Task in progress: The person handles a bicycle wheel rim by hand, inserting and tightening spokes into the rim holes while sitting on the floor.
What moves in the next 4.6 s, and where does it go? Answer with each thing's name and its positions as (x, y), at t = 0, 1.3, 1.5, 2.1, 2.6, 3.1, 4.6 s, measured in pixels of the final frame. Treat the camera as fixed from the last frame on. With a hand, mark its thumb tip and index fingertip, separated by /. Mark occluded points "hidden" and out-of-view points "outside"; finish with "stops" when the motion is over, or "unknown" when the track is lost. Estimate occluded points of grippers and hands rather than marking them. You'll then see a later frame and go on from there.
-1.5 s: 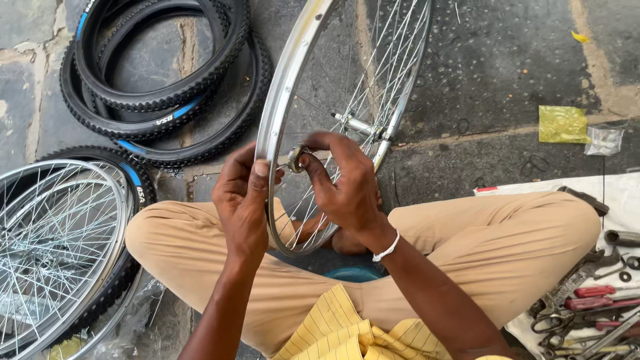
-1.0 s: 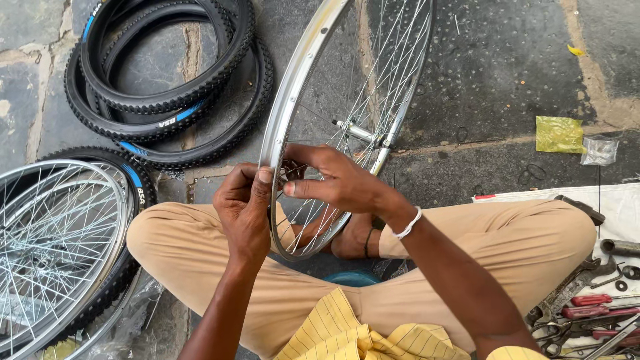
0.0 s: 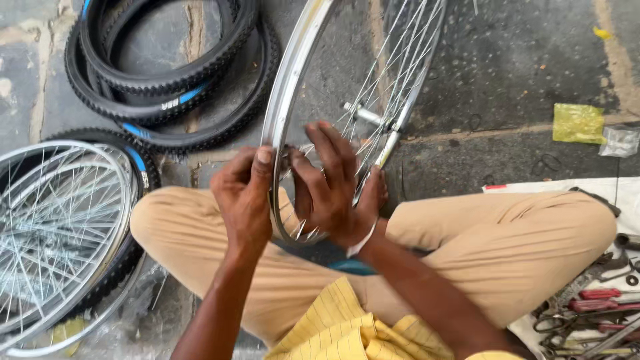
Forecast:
small round metal spoke wrench: (288, 158) (292, 157) (293, 155) (288, 157) (300, 163) (294, 157) (350, 155)
left hand: (267, 151)/(277, 154) (267, 150)/(277, 154) (272, 155)/(284, 158) (263, 153)/(271, 156) (267, 160)/(267, 159) (265, 155)/(272, 153) (281, 90)/(279, 137)
right hand: (292, 171)/(291, 159) (293, 153)/(297, 151) (291, 184)/(291, 162) (290, 155)/(293, 145) (309, 173)/(305, 151) (297, 157)/(297, 136) (346, 164)/(352, 151)

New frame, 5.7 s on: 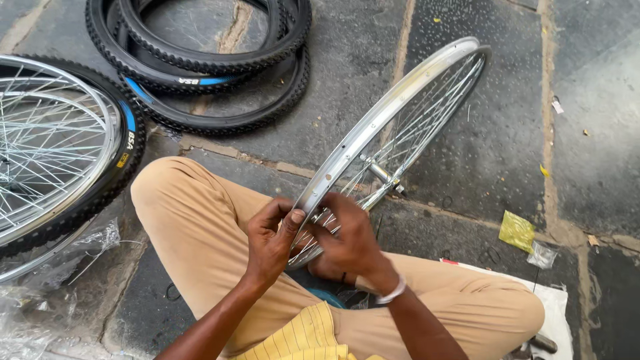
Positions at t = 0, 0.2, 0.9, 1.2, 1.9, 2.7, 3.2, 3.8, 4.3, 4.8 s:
silver spoked bicycle wheel: (384, 156) (383, 155) (387, 151) (390, 156) (389, 155) (384, 155) (398, 151) (399, 138) (398, 145) (397, 147)
small round metal spoke wrench: (319, 217) (322, 217) (335, 196) (342, 207) (352, 191) (320, 166) (345, 179) (372, 185) (377, 193) (370, 190)
left hand: (302, 213)/(303, 212) (307, 210)/(308, 205) (266, 196)/(301, 194) (299, 204)/(314, 201) (326, 178)/(320, 190) (301, 163)/(305, 167) (324, 176)/(323, 173) (354, 210)/(337, 173) (360, 212)/(350, 166) (356, 214)/(344, 174)
right hand: (313, 222)/(315, 205) (309, 227)/(319, 213) (334, 204)/(340, 192) (336, 213)/(337, 198) (345, 201)/(355, 187) (328, 170)/(342, 170) (334, 175)/(341, 165) (356, 194)/(356, 170) (365, 191)/(384, 177) (361, 192)/(360, 166)

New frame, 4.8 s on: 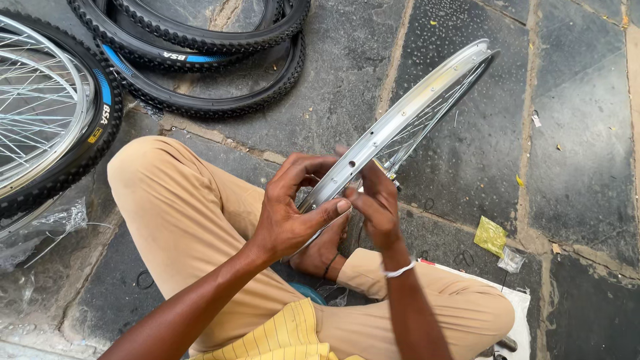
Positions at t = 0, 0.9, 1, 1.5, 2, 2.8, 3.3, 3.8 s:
small round metal spoke wrench: (357, 185) (376, 164) (385, 180) (357, 197) (357, 190) (359, 185) (357, 182) (360, 188)
left hand: (346, 207)/(337, 166) (371, 169)/(359, 131) (362, 182)/(352, 151) (344, 210)/(335, 178) (352, 208)/(357, 174) (343, 203)/(338, 171) (348, 194)/(337, 164) (346, 201)/(352, 167)
right hand: (348, 186)/(349, 160) (372, 184)/(385, 172) (376, 182)/(391, 169) (352, 198)/(354, 173) (340, 197)/(354, 192) (340, 183)/(358, 167) (352, 186)/(368, 169) (344, 185)/(368, 175)

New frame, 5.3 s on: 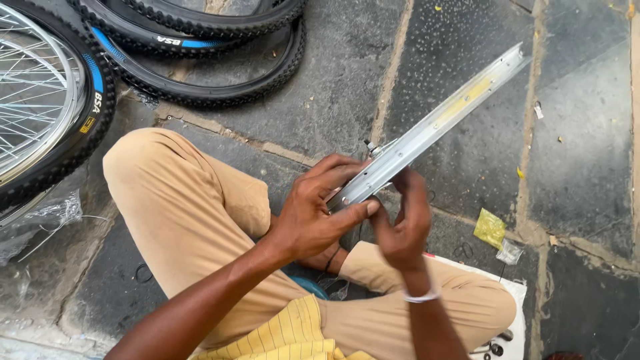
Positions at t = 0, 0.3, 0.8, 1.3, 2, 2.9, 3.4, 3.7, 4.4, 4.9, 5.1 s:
silver spoked bicycle wheel: (412, 144) (424, 143) (399, 142) (402, 154) (400, 158) (397, 156) (414, 156) (405, 156) (396, 157) (398, 160) (401, 160)
small round metal spoke wrench: hidden (393, 197) (381, 158) (351, 196) (334, 187) (335, 191) (347, 196) (361, 167) (332, 177) (340, 187) (347, 185)
left hand: (374, 207)/(373, 168) (375, 208)/(364, 169) (383, 173)/(367, 143) (347, 215)/(332, 185) (331, 205)/(318, 170) (328, 211)/(316, 188) (350, 212)/(348, 176) (353, 187)/(346, 156) (334, 202)/(317, 170) (336, 198)/(328, 158) (340, 207)/(332, 163)
right hand: (374, 197)/(394, 163) (369, 178)/(396, 174) (374, 183)/(387, 170) (337, 205)/(333, 172) (323, 197)/(334, 174) (329, 206)/(325, 179) (334, 204)/(351, 191) (354, 176)/(368, 162) (338, 178)/(332, 164) (320, 191)/(341, 177) (323, 192)/(351, 174)

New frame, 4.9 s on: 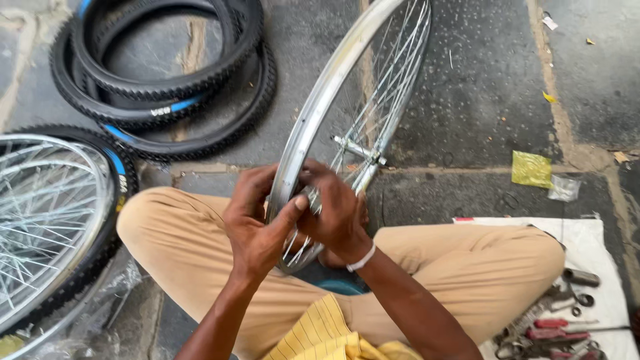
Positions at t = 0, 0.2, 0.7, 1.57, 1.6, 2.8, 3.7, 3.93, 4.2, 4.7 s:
small round metal spoke wrench: (307, 186) (315, 182) (311, 185) (321, 182) (321, 182) (306, 191) (298, 177) (299, 175) (308, 167) (292, 183)
left hand: (304, 198)/(286, 164) (309, 205)/(292, 167) (305, 194)/(293, 163) (313, 196)/(301, 166) (314, 195)/(299, 166) (302, 206)/(290, 180) (276, 173)/(286, 185) (276, 175)/(287, 186) (274, 174)/(283, 188) (268, 185)/(271, 189)
right hand: (290, 196)/(304, 177) (294, 196)/(316, 170) (296, 194)/(313, 177) (297, 186)/(319, 170) (298, 184)/(320, 170) (305, 200)/(302, 173) (307, 171)/(307, 159) (308, 174)/(306, 158) (307, 177)/(310, 157) (293, 208)/(284, 167)

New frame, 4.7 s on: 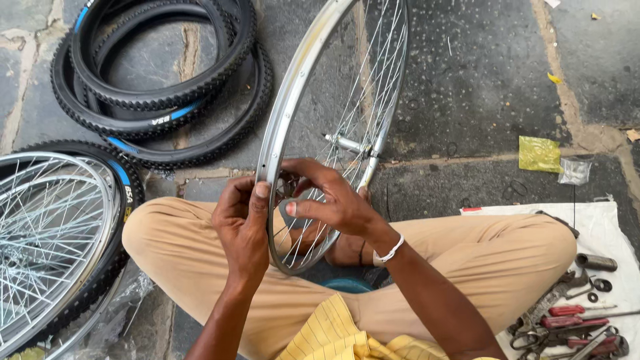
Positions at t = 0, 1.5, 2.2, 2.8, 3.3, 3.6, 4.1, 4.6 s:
small round metal spoke wrench: (287, 183) (292, 174) (297, 174) (295, 170) (295, 173) (299, 175) (306, 162) (282, 186)
left hand: (262, 187)/(266, 191) (270, 172)/(282, 167) (274, 168)/(279, 170) (276, 166)/(289, 174) (279, 169)/(292, 172) (277, 169)/(283, 174) (271, 149)/(265, 179) (263, 194)/(264, 194)
right hand: (289, 209)/(278, 167) (283, 179)/(295, 164) (301, 196)/(288, 160) (301, 188)/(302, 161) (294, 192)/(302, 157) (295, 172)/(300, 157) (303, 176)/(313, 156) (280, 212)/(275, 179)

